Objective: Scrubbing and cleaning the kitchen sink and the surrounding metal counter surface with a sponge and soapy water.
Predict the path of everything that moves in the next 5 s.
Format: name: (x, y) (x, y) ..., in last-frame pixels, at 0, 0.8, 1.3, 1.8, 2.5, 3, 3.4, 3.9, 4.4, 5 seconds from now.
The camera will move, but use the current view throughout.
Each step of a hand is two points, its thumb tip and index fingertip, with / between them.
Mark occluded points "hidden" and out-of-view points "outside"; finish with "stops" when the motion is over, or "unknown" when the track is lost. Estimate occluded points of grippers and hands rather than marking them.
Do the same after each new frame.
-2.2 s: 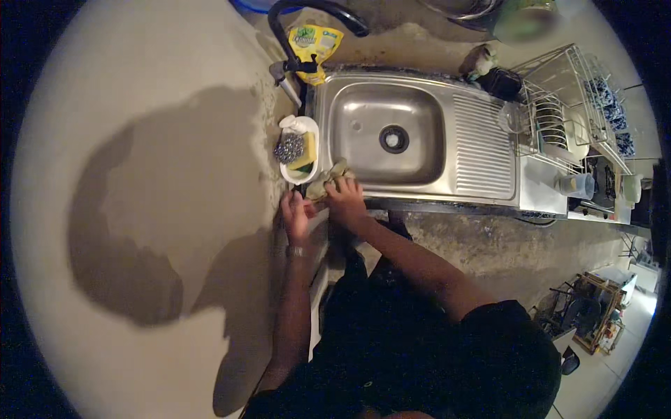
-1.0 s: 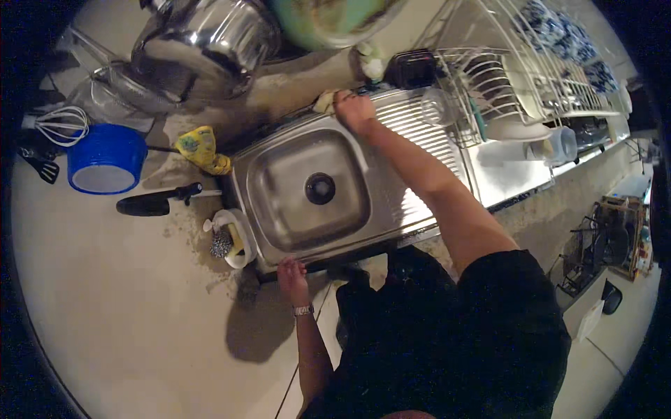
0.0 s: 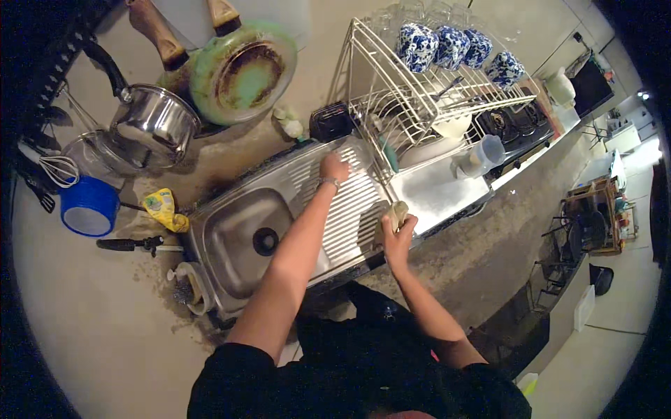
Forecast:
yellow-green cleaning cloth: (396, 215) (360, 157) (340, 159) (266, 192) (258, 187) (293, 218) (325, 212) (371, 204) (295, 220) (210, 239)
small clear plastic container: (353, 155) (281, 314) (270, 328) (270, 320) (275, 342) (268, 315) (291, 232) (353, 171) (342, 174) (329, 178)
left hand: (347, 163)/(339, 160) (271, 325)/(269, 320) (266, 335)/(265, 331) (266, 326)/(262, 320) (274, 351)/(272, 346) (263, 320)/(264, 320) (276, 240)/(276, 241) (340, 169)/(337, 169) (328, 192)/(322, 186) (198, 266)/(191, 261)
right hand: (389, 217)/(400, 217) (354, 157)/(369, 149) (338, 167)/(338, 155) (276, 193)/(266, 186) (267, 192)/(263, 182) (299, 225)/(296, 222) (287, 264)/(279, 255) (371, 223)/(374, 207) (297, 263)/(290, 256) (227, 249)/(226, 243)

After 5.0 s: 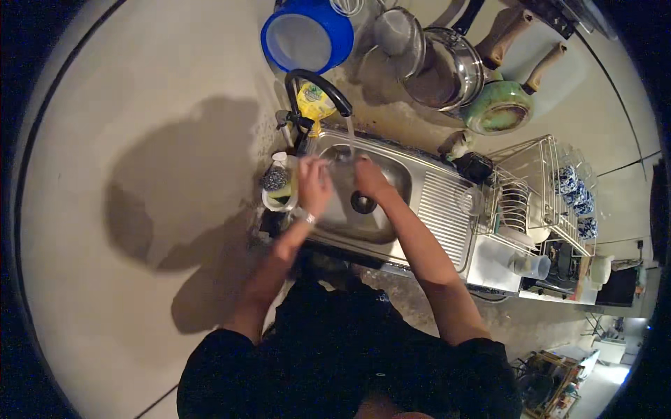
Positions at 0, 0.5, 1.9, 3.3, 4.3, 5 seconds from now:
yellow-green cleaning cloth: (345, 156) (367, 184) (373, 177) hidden (362, 172) (365, 183)
left hand: (328, 170)/(323, 161) (349, 167)/(358, 167) (364, 183)/(363, 180) (332, 173)/(331, 179) (334, 124)/(334, 127) (334, 199)/(335, 205)
right hand: (356, 177)/(356, 171) (378, 184)/(378, 185) (376, 182)/(385, 174) (332, 168)/(328, 169) (351, 165)/(350, 166) (369, 160)/(366, 169)

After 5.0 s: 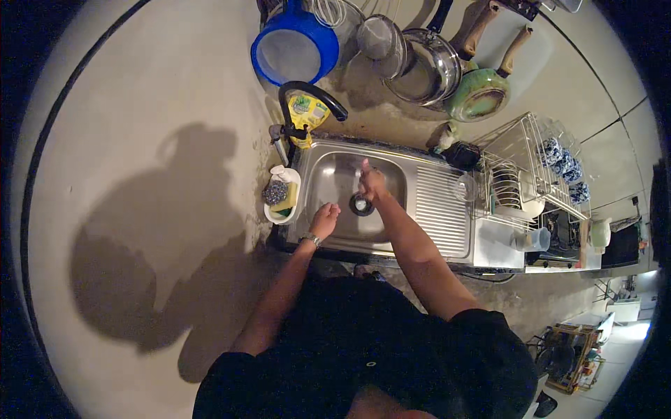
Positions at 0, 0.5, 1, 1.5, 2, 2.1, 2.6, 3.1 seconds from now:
yellow-green cleaning cloth: (363, 186) (367, 179) (376, 186) (383, 198) (367, 357) (370, 365) (374, 356) (406, 317)
left hand: (335, 206)/(337, 211) (348, 211)/(346, 218) (356, 249)/(351, 249) (362, 304)/(361, 306) (361, 362)/(361, 355) (360, 372)/(360, 368) (359, 376)/(356, 375) (393, 335)/(388, 330)
right hand: (364, 165)/(362, 173) (370, 158)/(370, 168) (376, 174)/(378, 181) (369, 177)/(367, 188) (362, 357)/(363, 352) (370, 362)/(369, 358) (390, 340)/(384, 335) (426, 293)/(428, 292)

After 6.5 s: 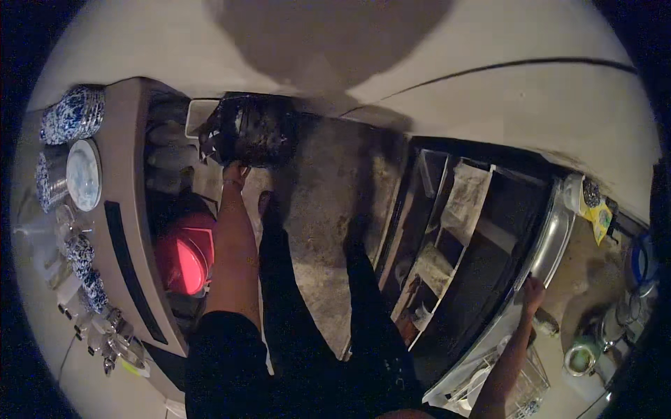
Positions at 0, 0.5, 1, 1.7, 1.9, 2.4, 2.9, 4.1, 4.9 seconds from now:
round sink drain strainer: hidden (524, 269) (541, 275) (448, 213) (408, 220) (362, 242) (552, 251) (550, 259) hidden
trash bin with black liner: (250, 131) (285, 169) (380, 199) (458, 232) (410, 246) (318, 193) (286, 122) (386, 179) hidden
black faucet handle: hidden hidden (607, 198) (607, 198) (607, 198) hidden hidden (606, 184) (606, 185)
left hand: (247, 155)/(246, 153) (257, 194)/(261, 189) (345, 227)/(346, 223) (412, 276)/(412, 273) (372, 291)/(371, 286) (289, 223)/(290, 222) (280, 155)/(292, 149) (375, 201)/(361, 194) (573, 233)/(568, 241)
right hand: (530, 283)/(531, 285) (514, 274)/(516, 273) (529, 277)/(532, 276) (427, 215)/(423, 220) (396, 222)/(396, 229) (371, 220)/(374, 222) (550, 266)/(546, 266) (588, 213)/(603, 205) (570, 246)/(575, 242)

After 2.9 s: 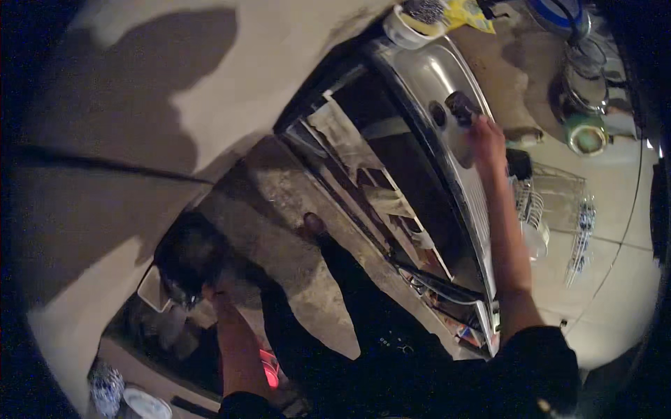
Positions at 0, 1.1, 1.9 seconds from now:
round sink drain strainer: (459, 107) (476, 105) hidden
trash bin with black liner: (192, 257) (251, 244) hidden
left hand: (212, 275)/(213, 264) (255, 270)/(252, 266) (477, 54)/(481, 66)
right hand: (475, 119)/(472, 122) (466, 26)/(471, 2) (487, 68)/(487, 61)

